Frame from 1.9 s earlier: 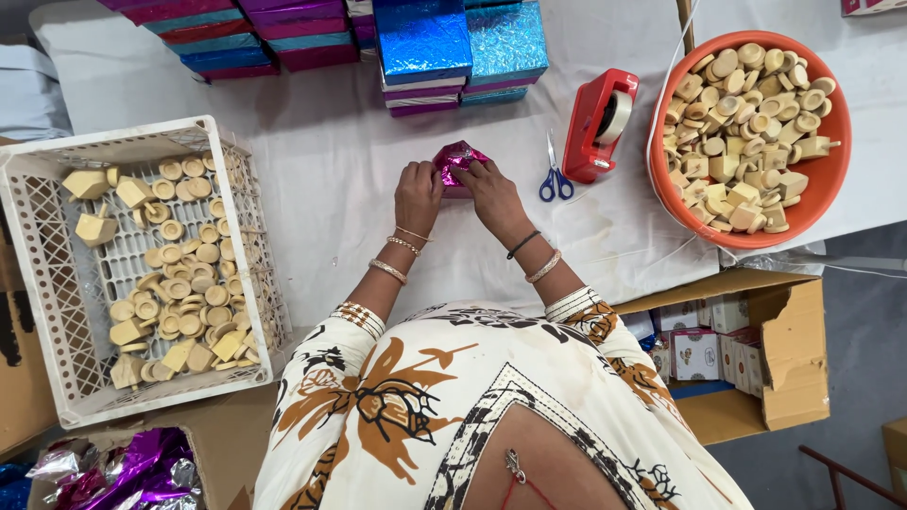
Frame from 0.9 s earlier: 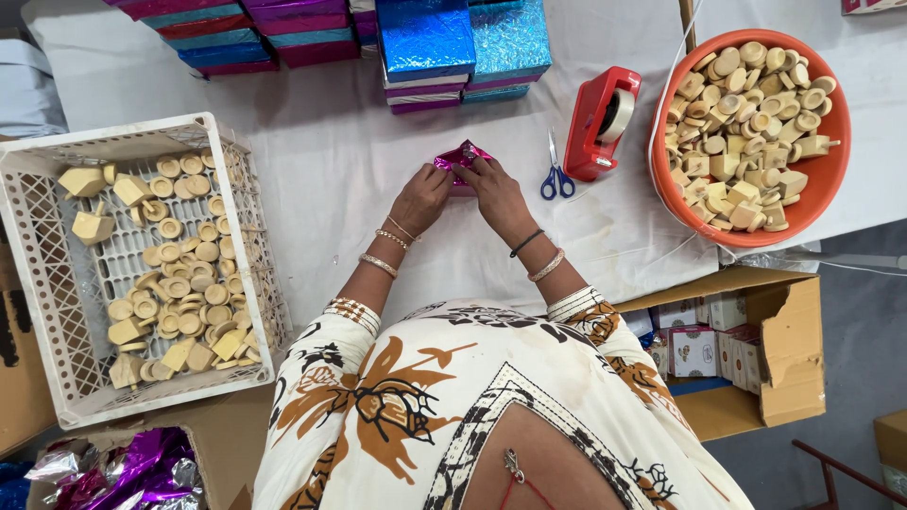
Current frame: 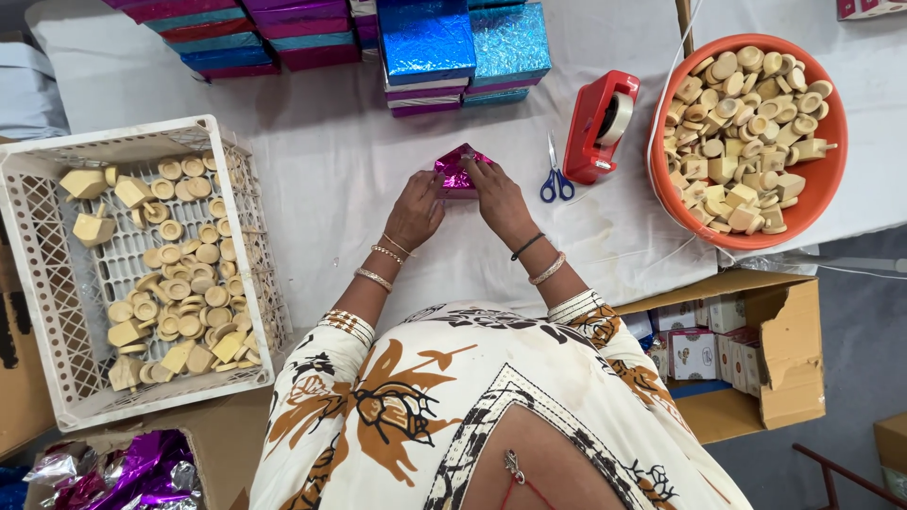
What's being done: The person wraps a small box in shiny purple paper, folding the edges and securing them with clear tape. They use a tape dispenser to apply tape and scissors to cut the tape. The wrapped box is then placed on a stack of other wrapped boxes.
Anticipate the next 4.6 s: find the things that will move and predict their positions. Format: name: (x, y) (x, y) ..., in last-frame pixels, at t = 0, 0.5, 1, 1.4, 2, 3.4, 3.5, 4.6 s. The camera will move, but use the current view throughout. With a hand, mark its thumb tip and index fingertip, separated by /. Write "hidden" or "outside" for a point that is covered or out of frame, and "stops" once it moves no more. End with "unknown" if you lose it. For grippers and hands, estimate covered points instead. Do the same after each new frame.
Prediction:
left hand: (440, 203)/(442, 175) (442, 204)/(447, 180) (447, 200)/(446, 174) (458, 204)/(459, 173) (467, 212)/(466, 176) (464, 209)/(469, 177) (464, 209)/(468, 177) (454, 162)/(451, 141)
right hand: (484, 186)/(465, 158) (482, 190)/(454, 163) (481, 191)/(459, 166) (484, 180)/(472, 153) (494, 175)/(494, 149) (493, 160)/(501, 151) (481, 165)/(490, 154) (485, 160)/(482, 144)

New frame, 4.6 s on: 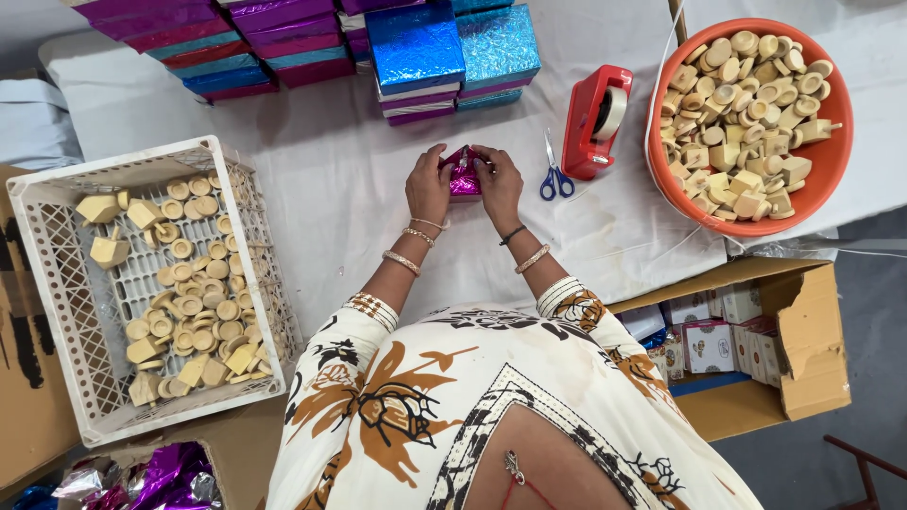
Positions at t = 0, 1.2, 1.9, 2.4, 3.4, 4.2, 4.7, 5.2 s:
left hand: (449, 166)/(444, 146) (452, 163)/(450, 151) (444, 189)/(453, 181) (446, 188)/(453, 178) (462, 188)/(456, 168) (455, 183)/(455, 174) (454, 188)/(456, 182) (441, 196)/(447, 179)
right hand: (479, 162)/(475, 146) (473, 166)/(479, 149) (475, 183)/(476, 177) (471, 197)/(472, 180) (468, 184)/(469, 176) (477, 191)/(466, 175) (485, 203)/(471, 185) (484, 202)/(470, 181)

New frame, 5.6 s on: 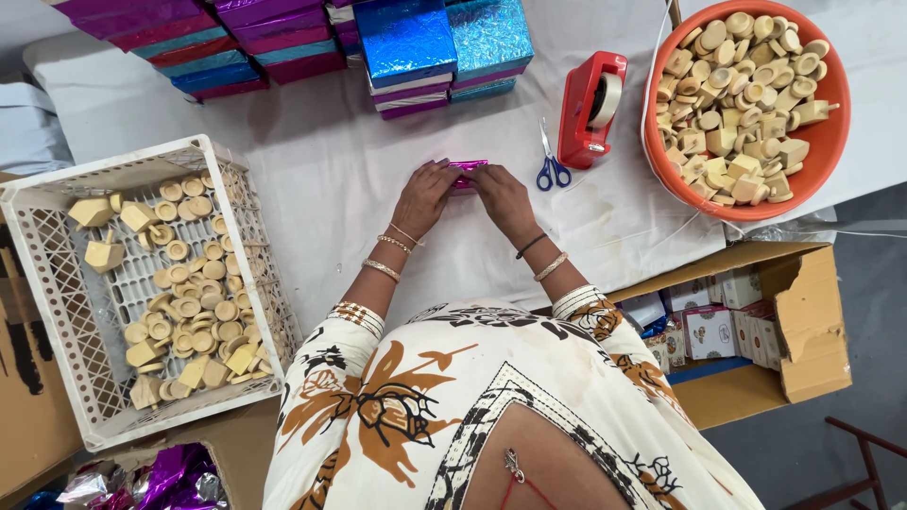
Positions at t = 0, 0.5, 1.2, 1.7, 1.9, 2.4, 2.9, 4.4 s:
right hand: (475, 185)/(469, 173) (477, 182)/(478, 158) (470, 170)/(468, 161) (464, 173)/(465, 161) (466, 169)/(465, 162) (465, 176)/(467, 158) (471, 179)/(479, 166) (472, 178)/(472, 171)

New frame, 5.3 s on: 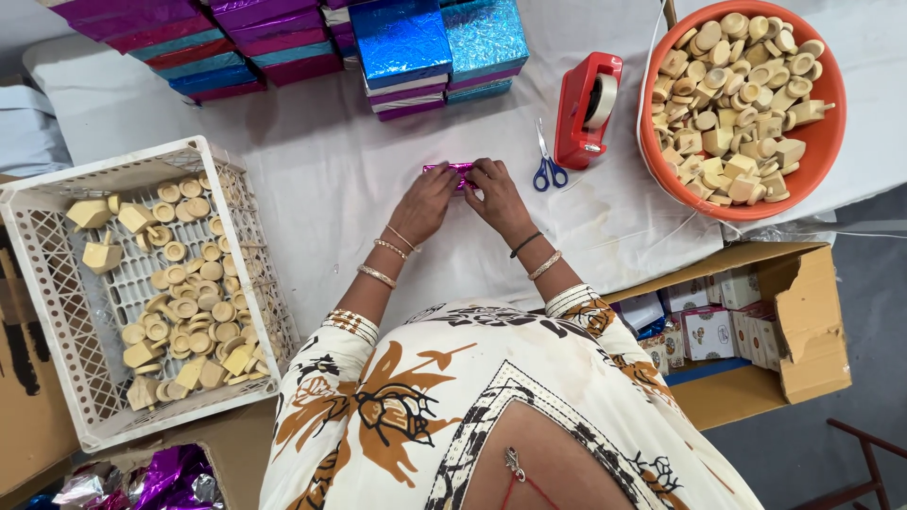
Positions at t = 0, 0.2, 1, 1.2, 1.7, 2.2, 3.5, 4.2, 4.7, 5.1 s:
right hand: (466, 188)/(468, 177) (467, 188)/(469, 178) (594, 171)/(598, 169) (605, 158)/(607, 154) (600, 144)/(597, 147) (601, 157)/(601, 159) (493, 165)/(496, 162) (467, 164)/(481, 147) (477, 160)/(483, 151) (471, 171)/(484, 150)

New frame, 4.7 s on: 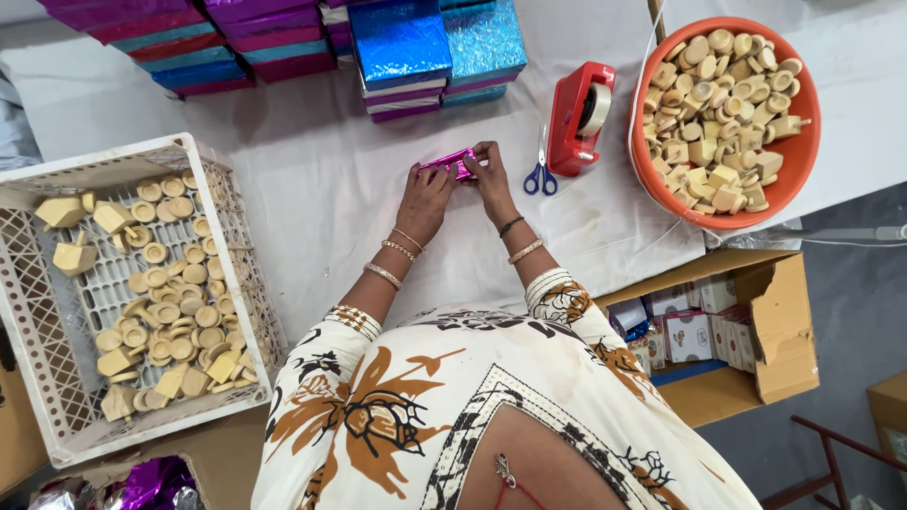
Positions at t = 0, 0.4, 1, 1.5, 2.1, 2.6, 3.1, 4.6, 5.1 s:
left hand: (440, 192)/(453, 167) (434, 194)/(444, 173) (430, 198)/(433, 179) (430, 201)/(432, 181) (428, 201)/(431, 181) (428, 202)/(429, 183) (432, 200)/(433, 181) (431, 200)/(434, 174) (437, 205)/(440, 186)
right hand: (470, 159)/(475, 150) (464, 168)/(477, 148) (520, 166)/(526, 161) (592, 150)/(596, 153) (589, 155)/(591, 155) (584, 165)/(584, 164) (591, 161)/(591, 163) (440, 174)/(451, 150) (471, 164)/(478, 151)

